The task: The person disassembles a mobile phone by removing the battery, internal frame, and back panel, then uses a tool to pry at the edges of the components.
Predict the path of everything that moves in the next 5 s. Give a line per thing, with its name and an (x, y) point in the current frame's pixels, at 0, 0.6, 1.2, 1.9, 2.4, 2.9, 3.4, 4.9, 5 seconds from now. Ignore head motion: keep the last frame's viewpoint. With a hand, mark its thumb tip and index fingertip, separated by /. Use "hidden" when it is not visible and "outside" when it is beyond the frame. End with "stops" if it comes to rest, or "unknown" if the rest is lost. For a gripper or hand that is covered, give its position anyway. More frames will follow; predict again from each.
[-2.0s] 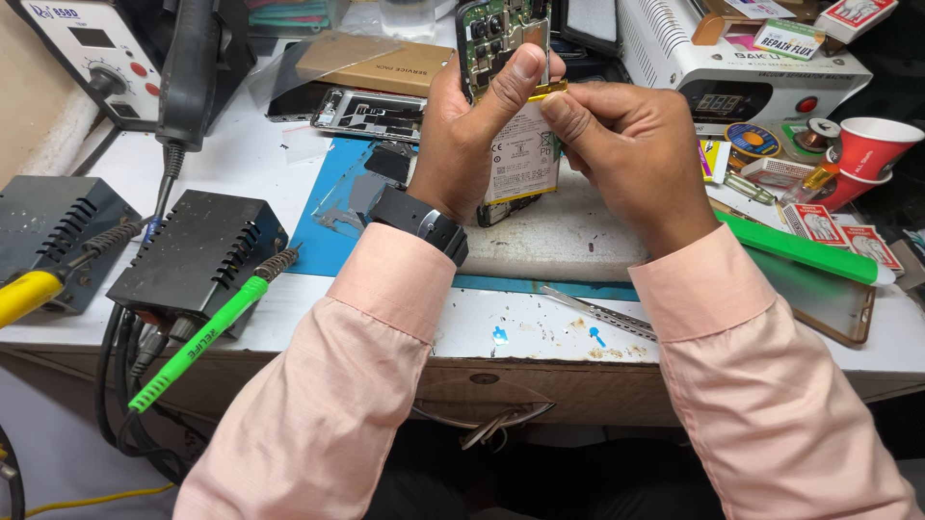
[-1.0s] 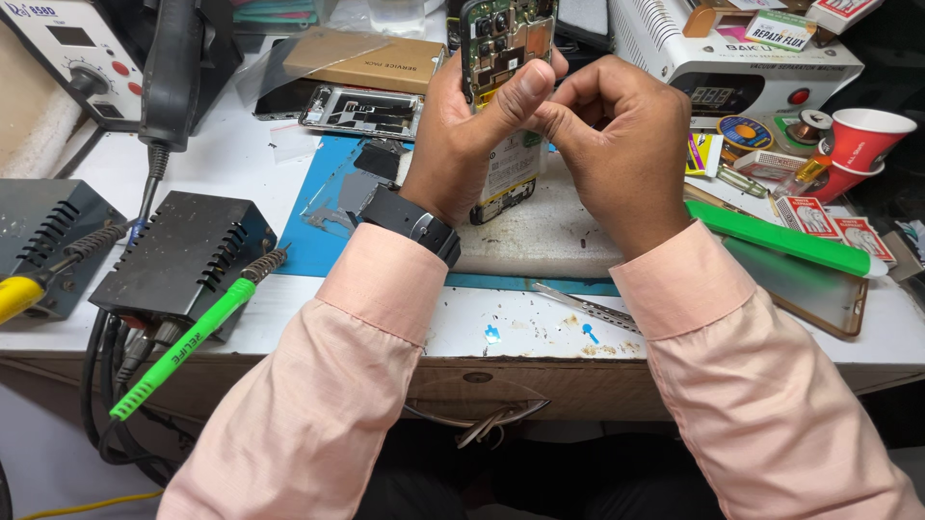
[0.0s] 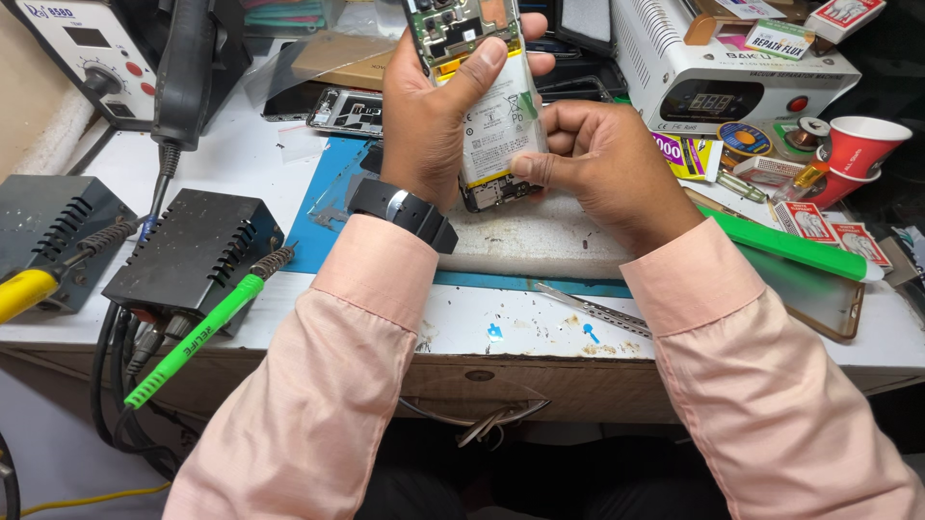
opened smartphone with exposed circuit board: (484, 90) (517, 81) (517, 84) (555, 86) (559, 87) stops
white Oppo battery with yellow edges: (491, 116) (517, 100) (517, 104) (544, 134) (547, 134) stops
left hand: (495, 45)/(495, 12) (524, 70)/outside (525, 72)/(509, 5) (562, 110)/(554, 52) (563, 108)/(558, 48) (568, 113)/(563, 52) (557, 101)/(557, 61) (555, 86)/(558, 65) (557, 90)/(560, 74)
right hand: (516, 163)/(512, 146) (532, 147)/(546, 140) (528, 144)/(535, 135) (569, 101)/(596, 101) (580, 81)/(576, 59) (590, 92)/(585, 62) (576, 120)/(577, 60) (577, 91)/(571, 60) (582, 95)/(580, 67)

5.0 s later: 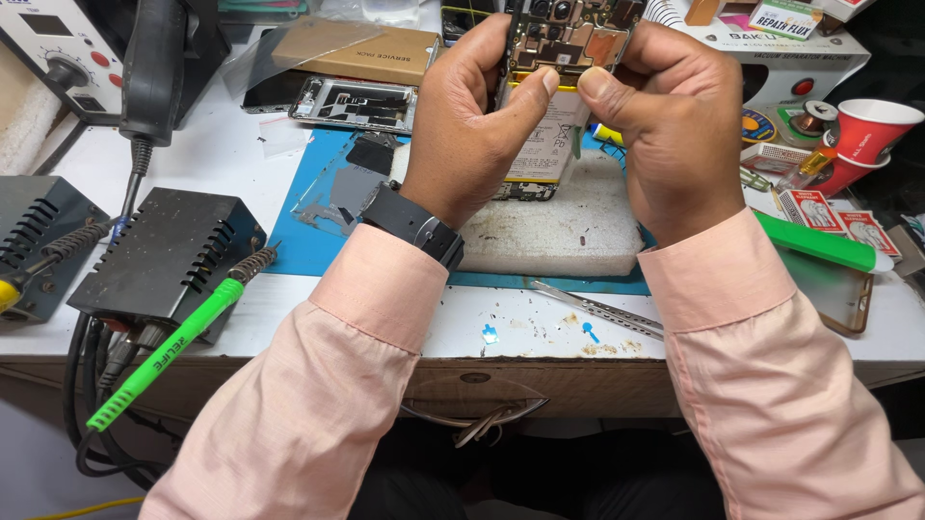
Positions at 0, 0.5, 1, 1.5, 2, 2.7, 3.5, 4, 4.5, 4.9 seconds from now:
opened smartphone with exposed circuit board: (556, 81) (553, 81) (551, 79) (553, 83) (552, 81) (554, 81) (527, 83) (545, 84) stops
left hand: (554, 77)/(557, 59) (555, 79)/(558, 43) (549, 75)/(552, 46) (551, 80)/(555, 52) (549, 81)/(549, 56) (554, 76)/(554, 50) (533, 64)/(530, 33) (552, 68)/(539, 65) (548, 68)/(550, 47) (553, 70)/(552, 46)
right hand: (581, 82)/(579, 51) (580, 78)/(574, 55) (585, 88)/(571, 42) (586, 90)/(571, 66) (593, 87)/(572, 65) (593, 78)/(559, 43) (564, 83)/(571, 51) (582, 57)/(590, 67) (586, 75)/(619, 32) (588, 78)/(615, 38)

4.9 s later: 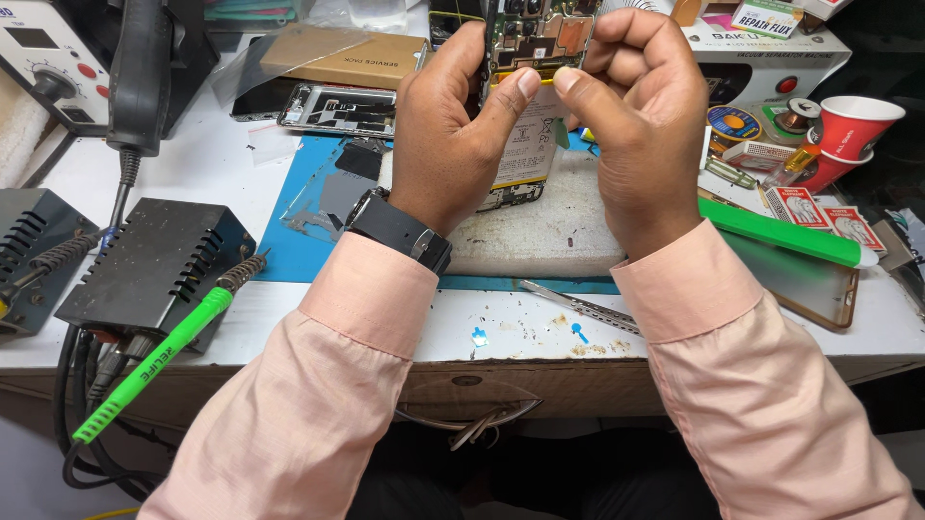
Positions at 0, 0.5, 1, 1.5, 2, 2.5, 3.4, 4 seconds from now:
opened smartphone with exposed circuit board: (530, 84) (535, 81) (534, 79) (528, 79) (533, 79) (540, 82) (551, 88) (549, 87)
left hand: (534, 74)/(533, 49) (540, 78)/(536, 53) (540, 78)/(535, 57) (528, 70)/(526, 51) (527, 72)/(532, 47) (536, 75)/(536, 59) (544, 82)/(533, 73) (540, 79)/(532, 70)
right hand: (570, 80)/(596, 40) (575, 69)/(604, 29) (568, 62)/(592, 29) (571, 77)/(595, 30) (564, 79)/(573, 33) (576, 84)/(579, 58) (582, 94)/(593, 76) (581, 98)/(591, 66)

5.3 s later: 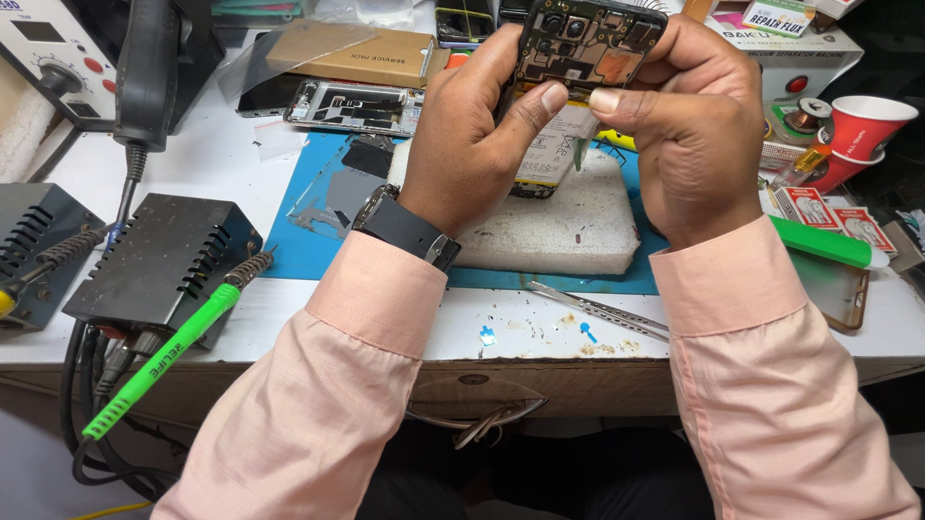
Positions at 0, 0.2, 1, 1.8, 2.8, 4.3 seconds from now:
right hand: (609, 105)/(611, 50) (601, 100)/(609, 69) (591, 86)/(604, 71) (611, 94)/(593, 51) (608, 87)/(588, 53) (601, 87)/(593, 30)

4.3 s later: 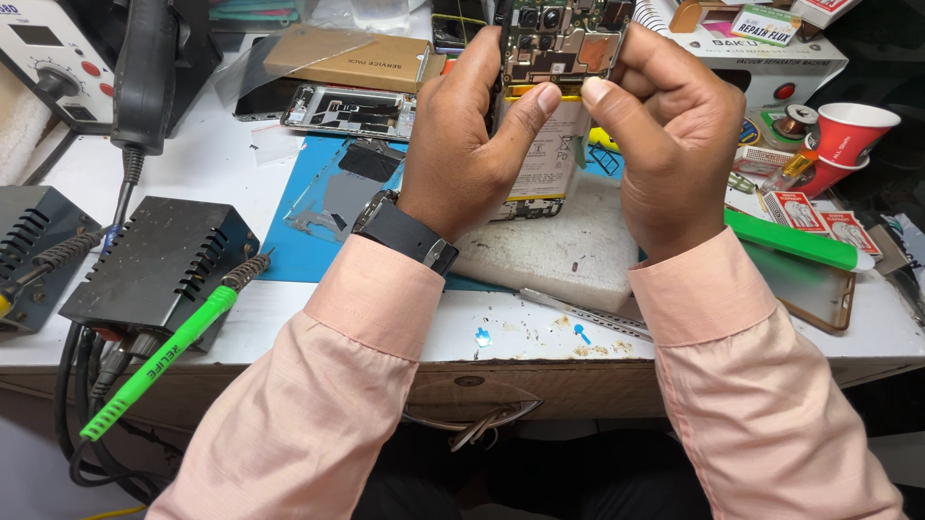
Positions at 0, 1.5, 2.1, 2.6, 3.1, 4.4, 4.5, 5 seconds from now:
left hand: (556, 89)/(541, 74) (551, 85)/(534, 44) (552, 86)/(535, 44) (554, 89)/(538, 46) (552, 89)/(536, 46) (551, 87)/(537, 47) (551, 90)/(539, 56) (561, 96)/(552, 64)
right hand: (595, 93)/(588, 38) (599, 77)/(613, 12) (595, 73)/(607, 17) (593, 76)/(606, 18) (592, 73)/(604, 21) (584, 97)/(588, 40) (590, 103)/(594, 47) (603, 103)/(615, 89)

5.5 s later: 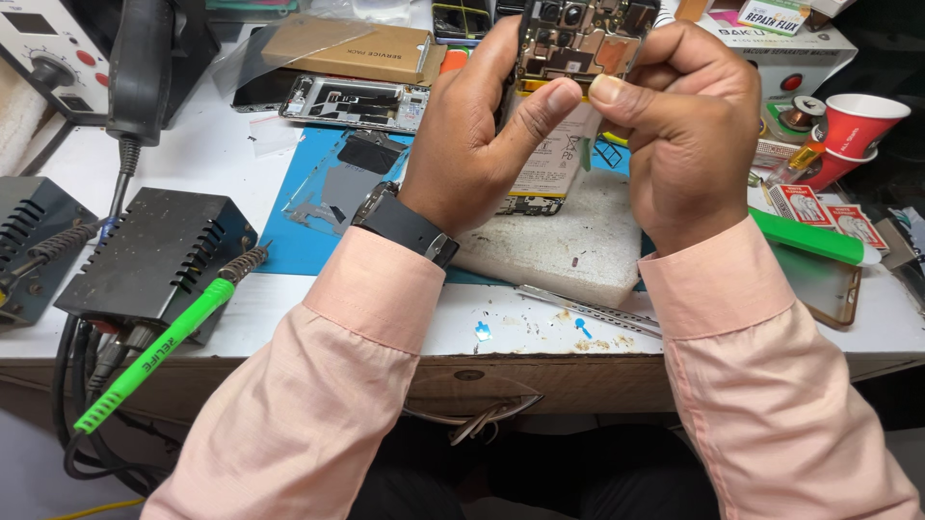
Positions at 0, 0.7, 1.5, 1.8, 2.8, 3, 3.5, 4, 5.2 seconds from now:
opened smartphone with exposed circuit board: (569, 91) (572, 93) (577, 93) (584, 95) (566, 93) (566, 89) (573, 90) (579, 88) (512, 66)
white Oppo battery with yellow edges: (554, 143) (556, 144) (557, 145) (561, 147) (549, 145) (552, 142) (556, 142) (561, 140) (514, 73)
left hand: (574, 96)/(565, 62) (569, 93)/(556, 42) (562, 78)/(568, 48) (565, 85)/(570, 57) (551, 71)/(545, 43) (550, 70)/(545, 38) (563, 81)/(556, 51) (582, 94)/(565, 36) (537, 74)/outside
right hand: (605, 82)/(621, 70) (602, 87)/(612, 76) (588, 103)/(585, 57) (594, 91)/(595, 56) (591, 104)/(583, 57) (601, 88)/(593, 52) (606, 86)/(600, 64) (611, 85)/(615, 68) (560, 121)/(555, 76)

